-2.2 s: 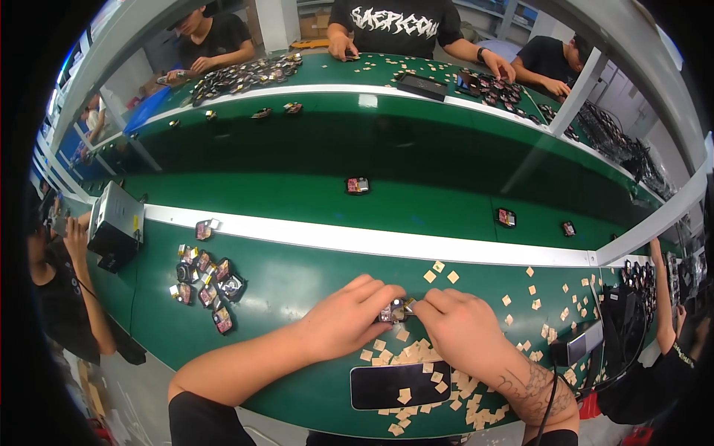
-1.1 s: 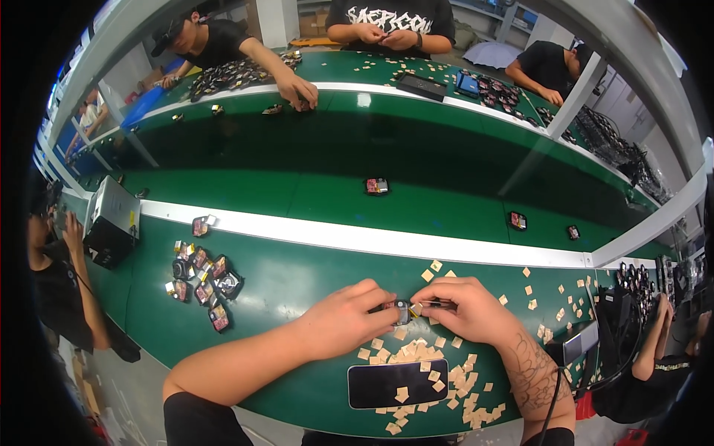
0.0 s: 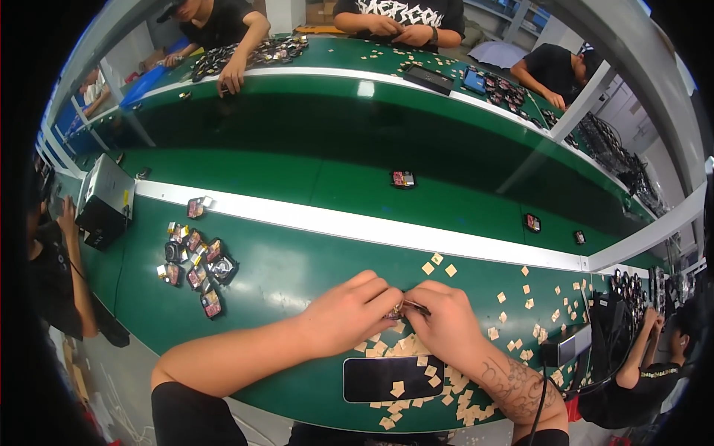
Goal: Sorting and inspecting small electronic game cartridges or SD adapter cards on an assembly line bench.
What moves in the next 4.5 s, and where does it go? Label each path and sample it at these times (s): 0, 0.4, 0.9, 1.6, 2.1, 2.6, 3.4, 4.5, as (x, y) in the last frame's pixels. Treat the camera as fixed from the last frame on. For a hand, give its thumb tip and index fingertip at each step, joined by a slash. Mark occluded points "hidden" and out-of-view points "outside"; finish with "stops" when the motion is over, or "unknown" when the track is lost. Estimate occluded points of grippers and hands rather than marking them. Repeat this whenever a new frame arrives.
small black electronic module: (396, 310) (398, 311) (418, 310) (373, 192) (385, 190) stops
small black electronic module: (196, 207) (196, 207) (196, 207) (196, 207) (200, 201) (402, 307) (396, 309) (397, 309)
left hand: (388, 326)/(396, 303) (390, 324)/(394, 300) (393, 319)/(396, 296) (343, 197)/(338, 171) (211, 212)/(214, 185) (386, 318)/(407, 283) (382, 322)/(395, 299) (383, 324)/(389, 303)
right hand: (405, 309)/(402, 300) (406, 316)/(405, 309) (405, 309)/(406, 297) (438, 275)/(434, 275) (435, 276)/(425, 268) (421, 314)/(418, 304) (417, 314)/(410, 297) (406, 310)/(401, 298)

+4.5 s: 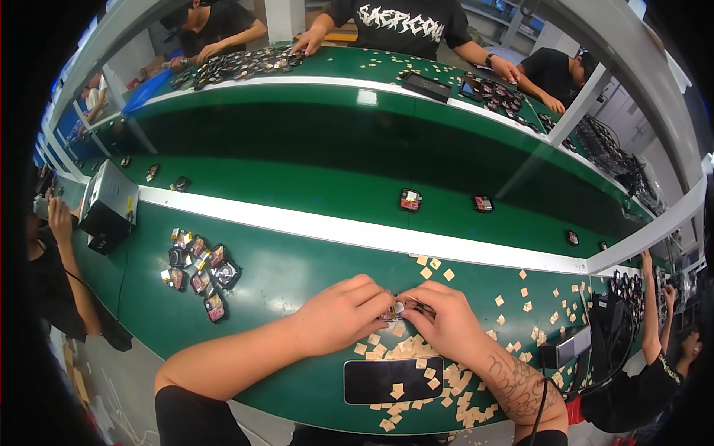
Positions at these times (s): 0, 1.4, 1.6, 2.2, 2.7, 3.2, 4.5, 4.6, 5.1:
metal tweezers: (419, 309) (421, 295) (437, 281) (433, 288) (437, 289) hidden (411, 311) (418, 305) (420, 303)
small black electronic module: (394, 310) (426, 314) (400, 264) (389, 186) stops
small black electronic module: (181, 184) (181, 184) (181, 184) (181, 184) (181, 184) (181, 184) (386, 307) (387, 306) (393, 310)
left hand: (382, 326)/(388, 305) (384, 305)/(381, 290) (381, 254)/(378, 240) (217, 181)/(214, 162) (289, 227)/(314, 216) (368, 299)/(391, 267) (382, 322)/(394, 273) (382, 323)/(395, 278) (375, 330)/(392, 313)
right hand: (405, 312)/(400, 300) (402, 302)/(405, 290) (418, 289)/(424, 270) (420, 285)/(420, 285) (422, 283)/(422, 280) (429, 290)/(417, 279) (407, 312)/(402, 300) (411, 307)/(406, 297) (409, 307)/(404, 294)

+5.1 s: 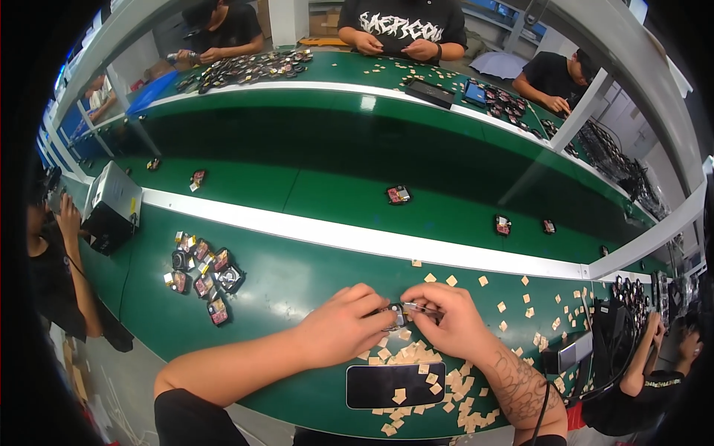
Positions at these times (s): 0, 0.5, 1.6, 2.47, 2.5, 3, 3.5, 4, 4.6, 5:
metal tweezers: (422, 309) (409, 320) (417, 317) (415, 317) (415, 317) (418, 318) (414, 327) (423, 314) (448, 284) (447, 289)
small black electronic module: (396, 316) (393, 316) (382, 322) (378, 327) (377, 327) (378, 325) (383, 329) (406, 328) (388, 219) (394, 206)
small black electronic module: (197, 178) (197, 178) (197, 178) (197, 178) (197, 178) (197, 178) (197, 178) (197, 178) (197, 178) (270, 216)
left hand: (377, 336)/(394, 319) (378, 338)/(390, 320) (381, 337)/(389, 321) (382, 336)/(390, 317) (382, 337)/(390, 317) (383, 337)/(391, 316) (383, 338)/(391, 314) (387, 340)/(401, 316) (361, 210)/(359, 197) (282, 204)/(289, 174)
right hand: (411, 313)/(406, 301) (409, 324)/(402, 308) (404, 323)/(402, 310) (403, 322)/(400, 307) (403, 323)/(400, 308) (399, 323)/(401, 310) (397, 328)/(403, 322) (402, 324)/(403, 311) (426, 283)/(427, 276) (435, 278)/(433, 289)

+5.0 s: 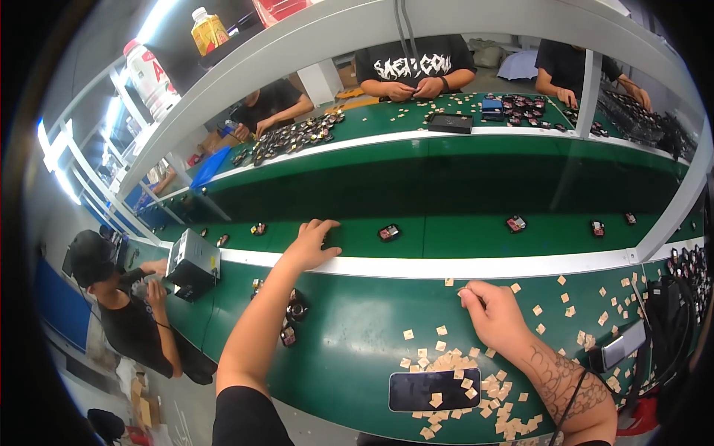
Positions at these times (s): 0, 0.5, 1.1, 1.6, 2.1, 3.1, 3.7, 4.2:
metal tweezers: (480, 300) (467, 295) (444, 328) (472, 313) (462, 322) (459, 325) (459, 326) (455, 336)
small black electronic module: (319, 260) (389, 282) (393, 310) (396, 314) (407, 319) (407, 324) (409, 325) (414, 326)
left hand: (339, 250)/(341, 224) (397, 295)/(406, 277) (423, 343)/(440, 306) (426, 342)/(442, 304) (427, 346)/(432, 329) unknown
right hand: (465, 291)/(468, 302) (465, 292)/(462, 291) (455, 333)/(447, 324) (461, 318)/(458, 311) (450, 332)/(447, 320) (444, 332)/(440, 320) (444, 333)/(441, 322) (441, 335)/(440, 328)

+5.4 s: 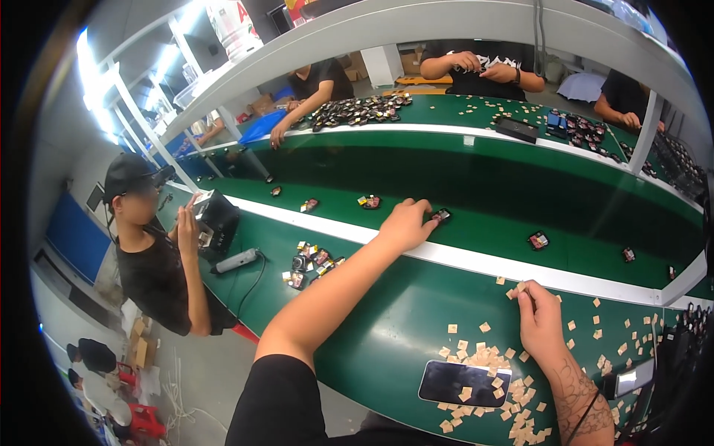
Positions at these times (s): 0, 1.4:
small black electronic module: (441, 216) (470, 222)
left hand: (431, 223)/(426, 210) (429, 293)/(439, 283)
right hand: (523, 293)/(519, 299) (510, 306)/(501, 293)

